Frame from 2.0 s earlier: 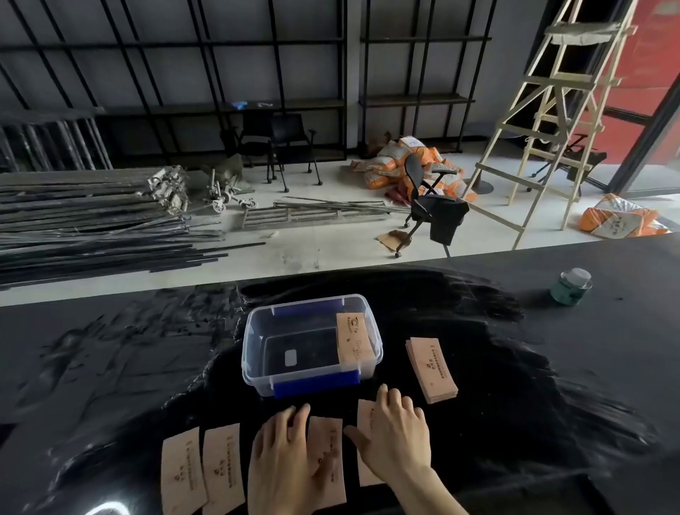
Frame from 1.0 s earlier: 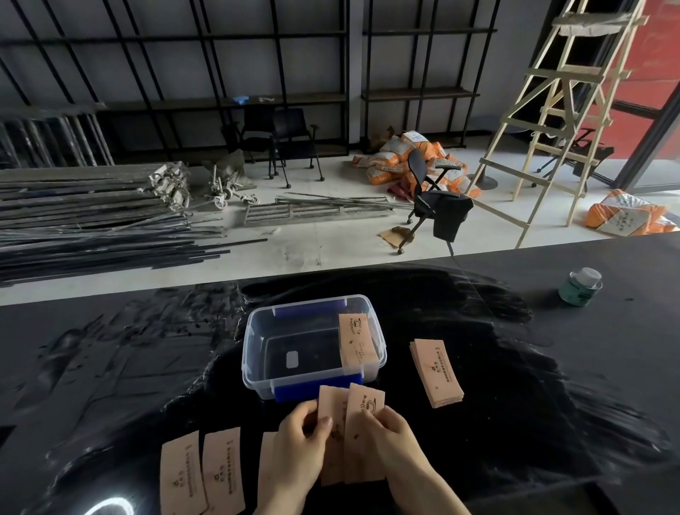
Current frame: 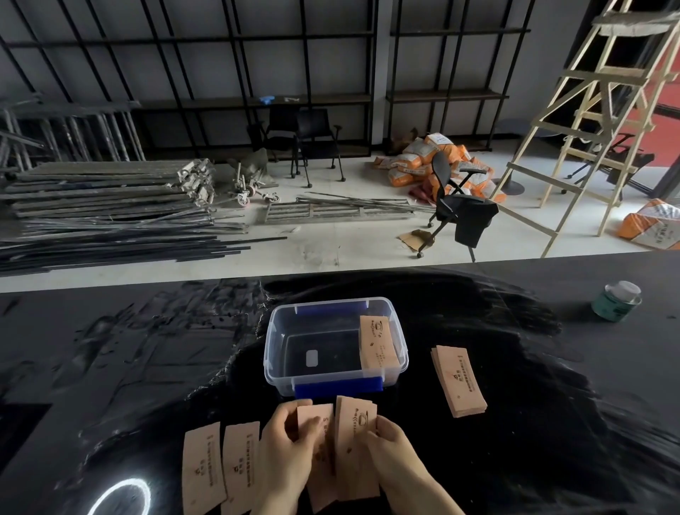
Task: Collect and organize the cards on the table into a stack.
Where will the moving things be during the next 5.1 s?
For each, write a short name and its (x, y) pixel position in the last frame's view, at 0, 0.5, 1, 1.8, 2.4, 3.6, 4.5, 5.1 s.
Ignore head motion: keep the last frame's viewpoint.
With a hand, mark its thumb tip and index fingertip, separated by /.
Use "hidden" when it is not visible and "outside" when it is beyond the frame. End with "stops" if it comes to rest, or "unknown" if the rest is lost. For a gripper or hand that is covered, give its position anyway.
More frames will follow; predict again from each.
stack of brown cards: (356, 447) (348, 444) (350, 442) (327, 437) (322, 435) (361, 427) (460, 378) (466, 386)
brown printed card: (203, 468) (203, 468) (203, 468) (203, 468) (184, 460) hidden hidden hidden
left hand: (320, 420)/(314, 405) (282, 429)/(268, 405) (258, 440)/(224, 409) (298, 411)/(297, 389) (211, 457)/(181, 423) (351, 409)/(335, 396) (452, 374)/(428, 356) (469, 392)/(457, 371)
right hand: (359, 438)/(354, 438) (356, 436)/(348, 434) (357, 434)/(350, 429) (333, 427)/(325, 425) (329, 421)/(324, 420) (364, 419)/(357, 415) (473, 370)/(473, 360) (485, 371)/(466, 373)

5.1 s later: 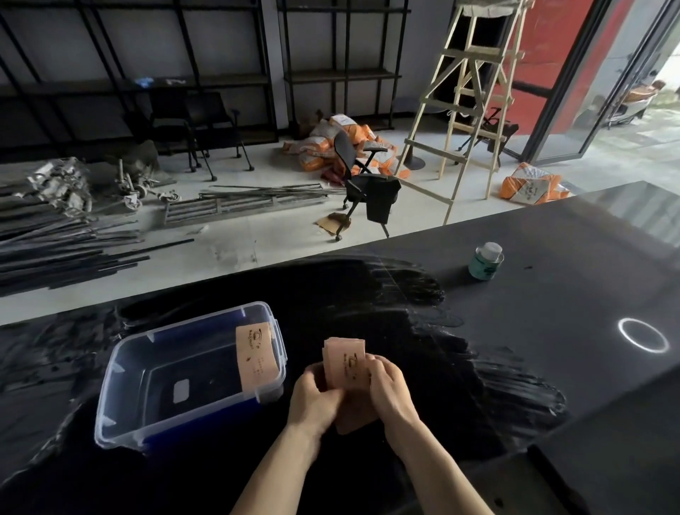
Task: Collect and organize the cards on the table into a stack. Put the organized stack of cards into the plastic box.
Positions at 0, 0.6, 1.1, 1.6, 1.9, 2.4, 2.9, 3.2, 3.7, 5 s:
stack of brown cards: (348, 382) (347, 385) (350, 378) (347, 377) (355, 385) (340, 399) (333, 401) (338, 398) (337, 401) (299, 364)
left hand: (352, 388)/(341, 368) (310, 361)/(344, 358) (332, 362)/(354, 361) (338, 356)/(359, 360) (348, 434)/(343, 380) (332, 418)/(336, 373) (306, 374)/(312, 371) (304, 373)/(315, 367) (303, 376)/(319, 376) (299, 354)/(294, 346)
right hand: (368, 361)/(351, 367) (389, 354)/(350, 363) (368, 349)/(333, 357) (379, 357)/(330, 367) (395, 360)/(351, 368) (369, 348)/(348, 353) (362, 362)/(354, 380) (370, 361)/(360, 381) (370, 365)/(361, 384) (304, 361)/(305, 337)

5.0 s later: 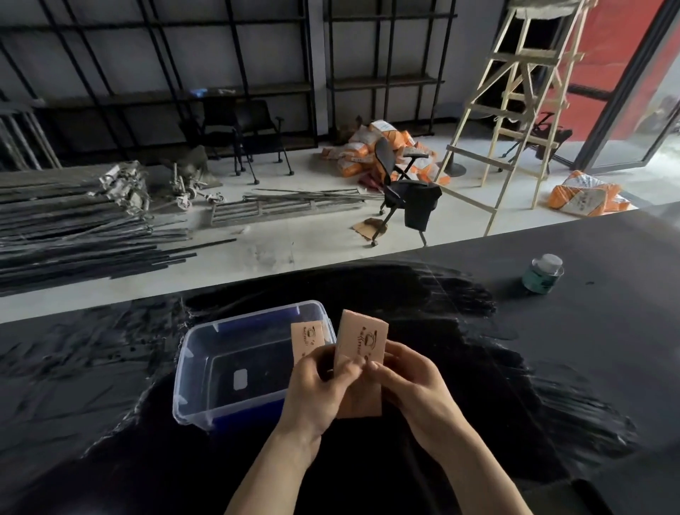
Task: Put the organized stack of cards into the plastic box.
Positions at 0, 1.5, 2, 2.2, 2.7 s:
stack of brown cards: (360, 363) (280, 401) (287, 400) stops
clear plastic box with blue latches: (255, 366) (266, 399) stops
left hand: (361, 353)/(354, 345) (277, 398)/(258, 394) (283, 385)/(263, 394) (270, 391)/(266, 406) (259, 406)/(271, 403)
right hand: (367, 361)/(366, 338) (302, 481)/(293, 456) (285, 450)/(289, 439) (295, 411)/(293, 386) (311, 407)/(306, 393)

